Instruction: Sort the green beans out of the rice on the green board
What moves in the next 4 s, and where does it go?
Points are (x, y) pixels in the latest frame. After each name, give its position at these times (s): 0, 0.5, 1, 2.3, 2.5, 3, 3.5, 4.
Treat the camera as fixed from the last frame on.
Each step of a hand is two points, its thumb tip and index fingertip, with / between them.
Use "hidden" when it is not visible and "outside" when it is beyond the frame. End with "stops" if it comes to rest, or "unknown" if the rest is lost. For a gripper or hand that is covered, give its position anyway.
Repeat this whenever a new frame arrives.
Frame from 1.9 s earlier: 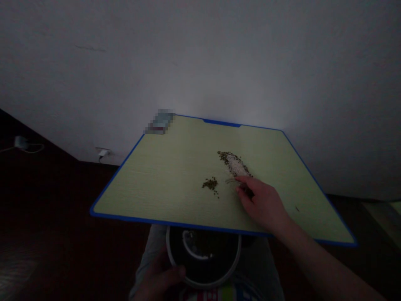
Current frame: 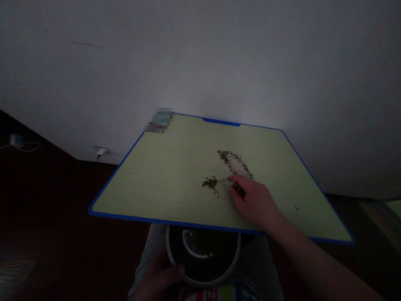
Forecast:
metal fork: (230, 181) (231, 180) (228, 186) (213, 211) (210, 204) (199, 186) (197, 216) (177, 214)
round metal bowl: (203, 252) (203, 252) (204, 252) (204, 251) (204, 251) (203, 249) (203, 250) (193, 247)
left hand: (186, 268)/(184, 229) (187, 268)/(183, 230) (188, 270)/(186, 231) (189, 269)/(182, 229) (188, 269)/(181, 228) (187, 270)/(185, 230) (188, 269)/(182, 228) (180, 263)/(174, 231)
right hand: (232, 188)/(227, 179) (234, 186)/(227, 177) (232, 192)/(225, 184) (221, 218)/(210, 213) (215, 209)/(205, 201) (204, 192)/(196, 183) (207, 217)/(195, 214) (187, 213)/(175, 214)

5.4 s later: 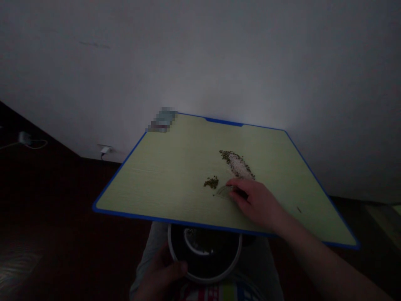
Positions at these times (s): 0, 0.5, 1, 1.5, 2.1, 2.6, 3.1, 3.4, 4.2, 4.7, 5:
metal fork: (227, 186) (235, 182) (229, 183) (231, 184) (236, 180) (232, 178) (232, 178) (235, 175) (240, 172) (234, 169) (229, 171)
right hand: (233, 191)/(226, 186) (237, 187)/(232, 179) (233, 190)/(227, 181) (234, 191)/(228, 183) (238, 185)/(234, 176) (236, 183)/(229, 176) (235, 182)/(229, 175) (238, 180)/(233, 173) (241, 177)/(237, 170) (236, 174)/(231, 167) (233, 175)/(227, 168)

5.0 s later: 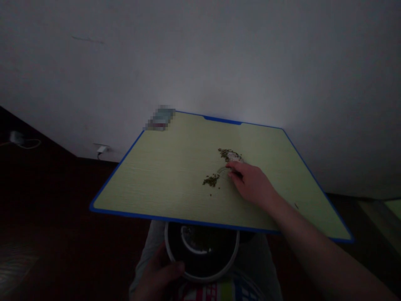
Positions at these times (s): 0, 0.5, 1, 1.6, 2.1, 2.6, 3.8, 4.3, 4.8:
metal fork: (227, 169) (230, 174) (227, 177) (225, 178) (226, 181) (224, 184) (210, 200) (209, 209) (213, 194)
right hand: (231, 173)/(225, 166) (235, 180)/(228, 173) (232, 181)/(224, 176) (228, 183)/(221, 177) (232, 185)/(224, 178) (229, 187)/(221, 182) (215, 204)/(206, 196) (214, 216)/(205, 212) (219, 199)/(212, 191)

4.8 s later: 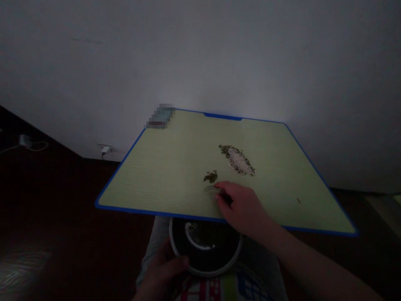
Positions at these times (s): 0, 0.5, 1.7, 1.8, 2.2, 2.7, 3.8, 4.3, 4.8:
metal fork: (215, 190) (239, 177) (231, 176) (230, 177) (233, 173) (233, 171) (232, 172) (234, 170) (230, 176)
right hand: (220, 195)/(214, 187) (239, 183)/(237, 176) (235, 183)/(230, 177) (233, 184)/(229, 177) (237, 179)/(232, 171) (236, 176)/(232, 169) (235, 177)/(231, 169) (237, 174)/(233, 166) (235, 181)/(229, 175)

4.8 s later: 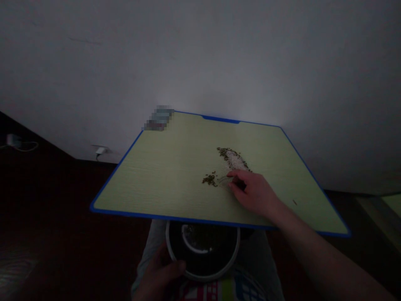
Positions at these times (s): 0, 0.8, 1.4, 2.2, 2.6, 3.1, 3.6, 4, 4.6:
metal fork: (228, 178) (233, 171) (226, 171) (227, 180) (228, 180) (229, 179) (226, 180) (229, 178) (225, 176)
right hand: (233, 183)/(226, 177) (236, 176)/(232, 170) (231, 177)/(224, 171) (233, 185)/(226, 179) (232, 184)/(226, 178) (233, 184)/(227, 178) (231, 185)/(225, 179) (234, 183)/(228, 175) (230, 182)/(223, 175)

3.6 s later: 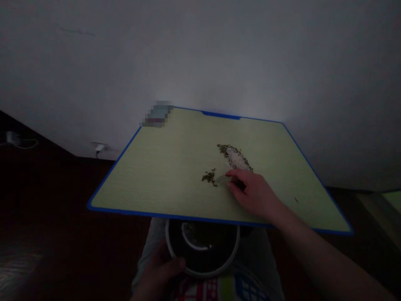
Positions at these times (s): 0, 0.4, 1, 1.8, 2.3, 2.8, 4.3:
metal fork: (226, 177) (229, 175) (225, 173) (223, 175) (214, 179) (209, 206) (229, 165)
right hand: (231, 183)/(225, 176) (234, 180)/(228, 172) (230, 180)/(223, 173) (227, 181)/(220, 175) (219, 183)/(211, 177) (217, 210)/(205, 204) (232, 171)/(227, 164)

